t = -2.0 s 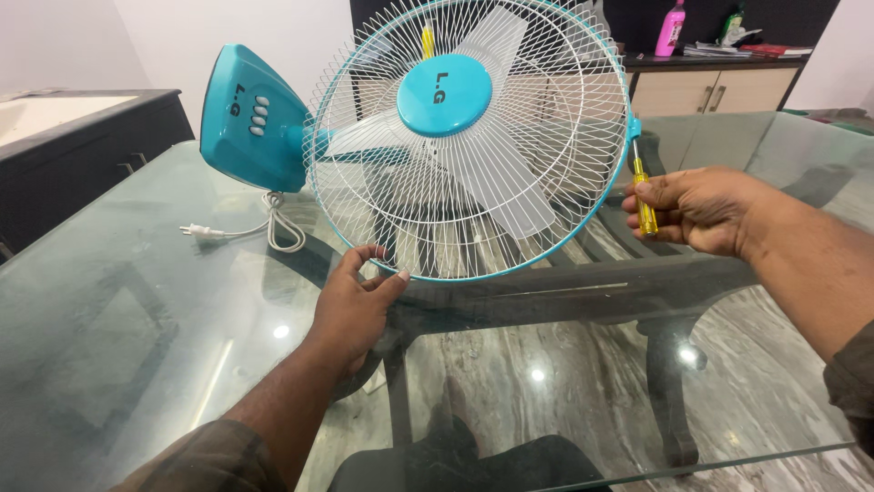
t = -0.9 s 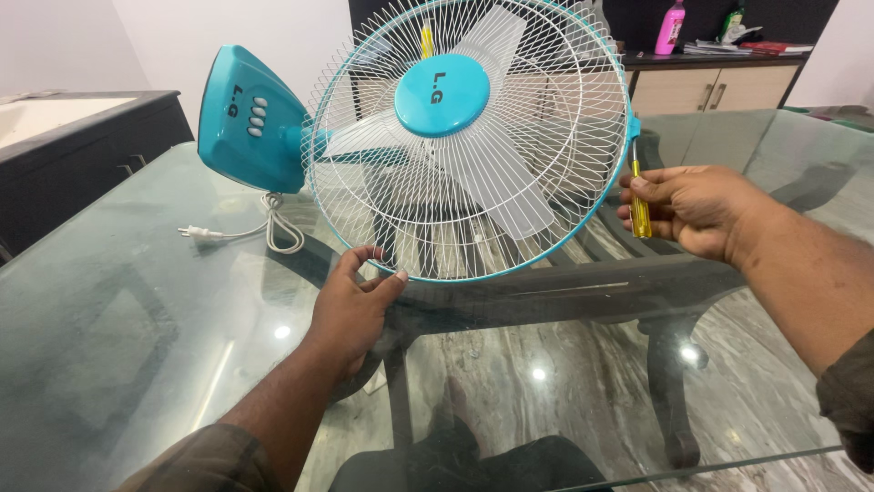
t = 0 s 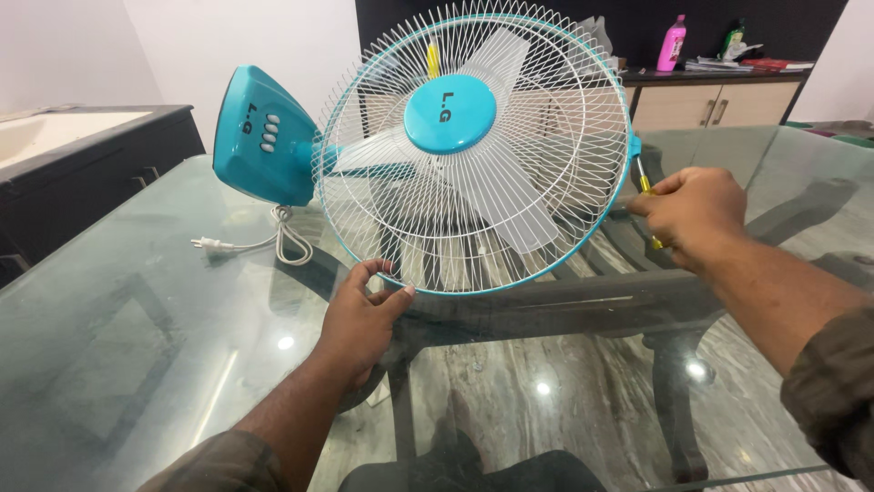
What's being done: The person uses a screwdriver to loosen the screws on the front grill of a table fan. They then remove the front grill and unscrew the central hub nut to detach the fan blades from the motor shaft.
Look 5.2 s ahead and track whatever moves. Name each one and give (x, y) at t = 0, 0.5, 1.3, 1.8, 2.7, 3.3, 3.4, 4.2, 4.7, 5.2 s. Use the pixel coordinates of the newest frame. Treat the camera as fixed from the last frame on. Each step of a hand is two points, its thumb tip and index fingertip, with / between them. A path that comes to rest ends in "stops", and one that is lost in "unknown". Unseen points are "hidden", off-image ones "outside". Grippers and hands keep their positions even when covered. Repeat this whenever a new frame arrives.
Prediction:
yellow-handled screwdriver: (649, 200) (657, 212) (653, 189) (651, 214) (652, 213) (660, 185) (662, 186) (562, 295) (486, 325) (296, 292)
left hand: (410, 291)/(397, 268) (411, 292)/(397, 267) (413, 292)/(398, 267) (413, 292)/(398, 267) (413, 293)/(399, 269) (414, 293)/(400, 271) (414, 292)/(400, 269) (416, 285)/(387, 278) (476, 359)/(459, 350) (293, 310)/(280, 304)
right hand: (632, 204)/(652, 203) (662, 181)/(633, 199) (658, 170)/(638, 191) (647, 186)/(635, 189) (645, 183)/(636, 188) (642, 198)/(657, 192) (645, 195)/(664, 184) (574, 261)/(566, 275) (501, 306)/(499, 313) (567, 259)/(567, 262)

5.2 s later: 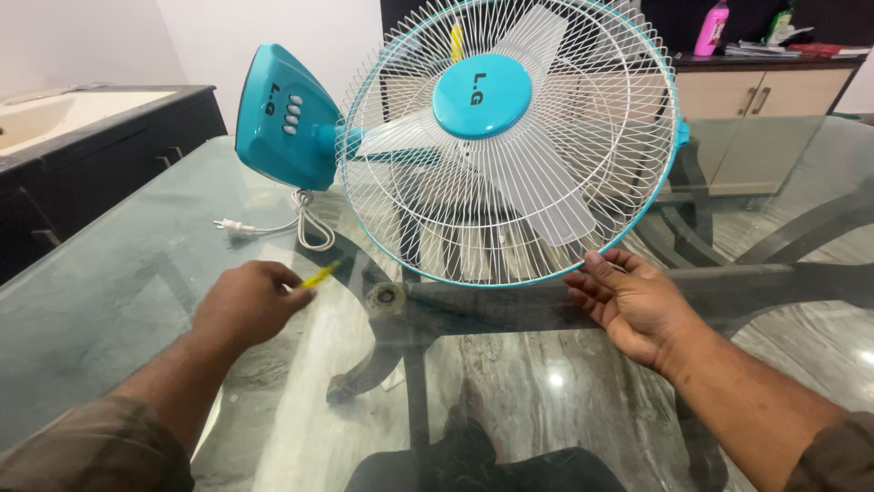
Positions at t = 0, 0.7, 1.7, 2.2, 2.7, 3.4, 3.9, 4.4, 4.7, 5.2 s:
yellow-handled screwdriver: (315, 279) (302, 316) stops
teal table fan: (444, 148) (447, 150) (447, 158) (445, 159) (443, 160) (447, 162) (456, 166) stops
teal-rimmed front fan grill: (488, 113) (496, 114) (499, 115) (495, 116) (493, 118) (504, 117) (519, 115) (523, 117) stops
left hand: (311, 296)/(298, 290) (383, 235)/(383, 253) (404, 200)/(387, 223) (402, 200)/(378, 228) (402, 203)/(377, 231) (415, 209)/(397, 231) (371, 174)/(379, 214) (384, 178)/(381, 199) (389, 177)/(382, 201) (391, 175)/(381, 204)
right hand: (591, 251)/(591, 254) (616, 251)/(624, 249) (642, 172)/(629, 186) (635, 174)/(636, 187) (638, 174)/(631, 184) (658, 172)/(648, 181) (647, 194)/(619, 213) (618, 216)/(610, 219) stops

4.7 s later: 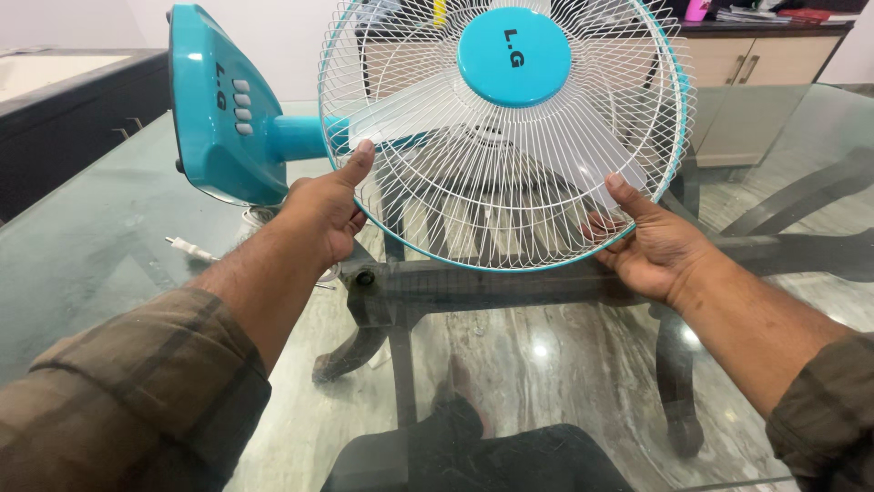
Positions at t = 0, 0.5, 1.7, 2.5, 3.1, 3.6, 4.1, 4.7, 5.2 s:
left hand: (369, 143)/(363, 171) (371, 141)/(362, 173) (385, 145)/(375, 160) (360, 108)/(348, 153) (375, 106)/(365, 138) (327, 108)/(343, 135) (328, 124)/(344, 129) (327, 90)/(347, 125) (351, 85)/(348, 115)
right hand: (612, 182)/(598, 190) (615, 179)/(604, 191) (604, 189)/(597, 184) (607, 190)/(603, 193) (613, 188)/(602, 185) (624, 174)/(608, 177) (626, 175)/(612, 181) (625, 173)/(609, 176) (624, 181)/(610, 184)

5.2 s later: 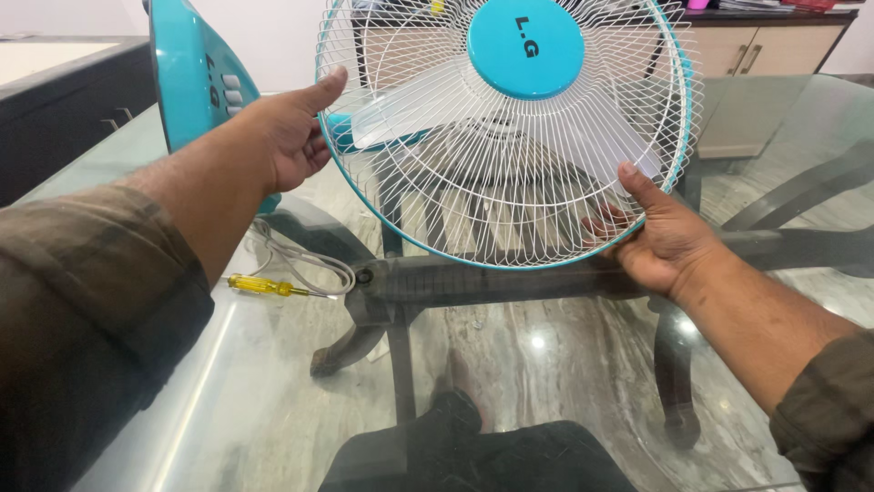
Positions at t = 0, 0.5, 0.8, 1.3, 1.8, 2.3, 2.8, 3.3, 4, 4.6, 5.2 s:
teal table fan: (449, 128) (449, 128) (449, 127) (445, 127) (437, 118) (437, 123) (433, 123) (433, 118) (435, 124) (425, 118) (424, 117)
teal-rimmed front fan grill: (523, 68) (524, 67) (524, 66) (519, 65) (503, 60) (500, 64) (497, 65) (496, 57) (500, 66) (484, 66) (481, 65)
left hand: (344, 73)/(341, 104) (347, 75)/(350, 101) (346, 73)/(343, 100) (407, 144)/(375, 191) (395, 175)/(387, 208) (427, 211)/(406, 229) (422, 214)/(401, 227) (393, 222)/(399, 219) (392, 221)/(408, 228) (371, 216)/(381, 222) (389, 205)/(365, 202)
right hand: (622, 169)/(607, 173) (630, 167)/(603, 174) (630, 167)/(606, 175) (629, 169)/(606, 180) (601, 187)/(587, 200) (583, 196)/(568, 218) (587, 198)/(563, 219) (596, 216)/(572, 220) (590, 226)/(570, 234) (660, 165)/(641, 169) (648, 88)/(643, 108)

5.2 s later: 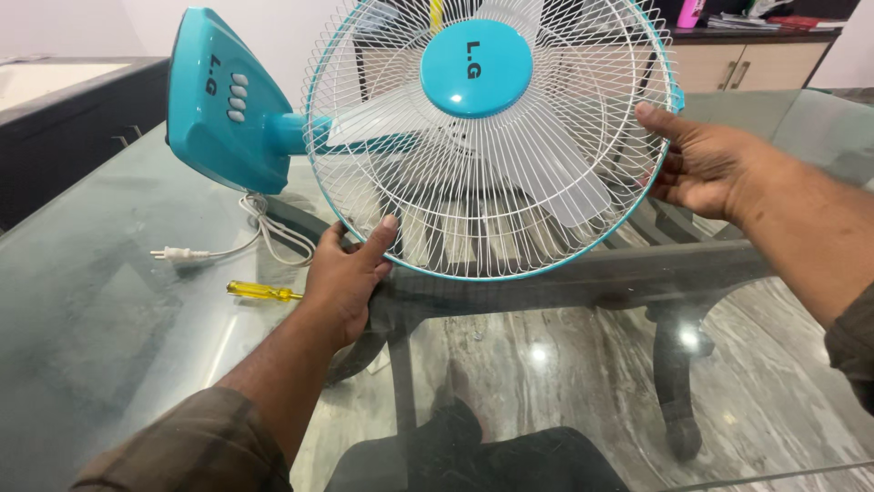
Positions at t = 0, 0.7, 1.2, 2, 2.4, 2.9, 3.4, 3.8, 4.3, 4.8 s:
right hand: (640, 110)/(636, 129) (647, 107)/(623, 137) (653, 113)/(634, 143) (648, 84)/(636, 100) (656, 95)/(645, 114) (647, 80)/(643, 107) (658, 77)/(663, 95) (664, 31)/(674, 59) (649, 38)/(639, 54) (671, 19)/(655, 45)

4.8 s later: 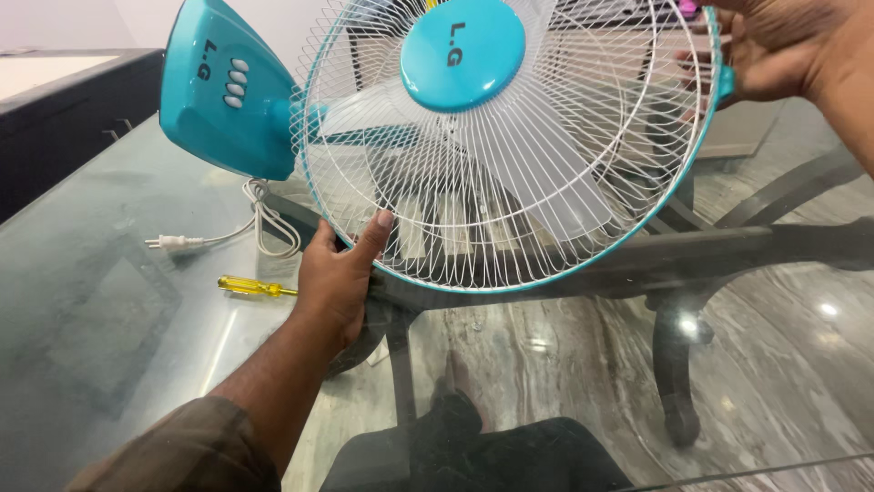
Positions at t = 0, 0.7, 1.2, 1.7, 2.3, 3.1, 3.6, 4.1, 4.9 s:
teal-rimmed front fan grill: (470, 75) (482, 54) (620, 35) (858, 18) (808, 165) (821, 184) stops
left hand: (383, 217)/(364, 204) (373, 201)/(334, 179) (424, 169)/(349, 146) (415, 241)/(352, 196) (416, 261)/(368, 222) (418, 275)/(391, 260) (423, 277)/(404, 273) (440, 303)/(419, 272) (342, 163)/(333, 115)
right hand: outside/(666, 22) outside/(654, 21) outside/(800, 72) (857, 195)/(803, 207) outside outside (620, 214)/(613, 205) (622, 216)/(624, 204) (616, 106)/(640, 75)

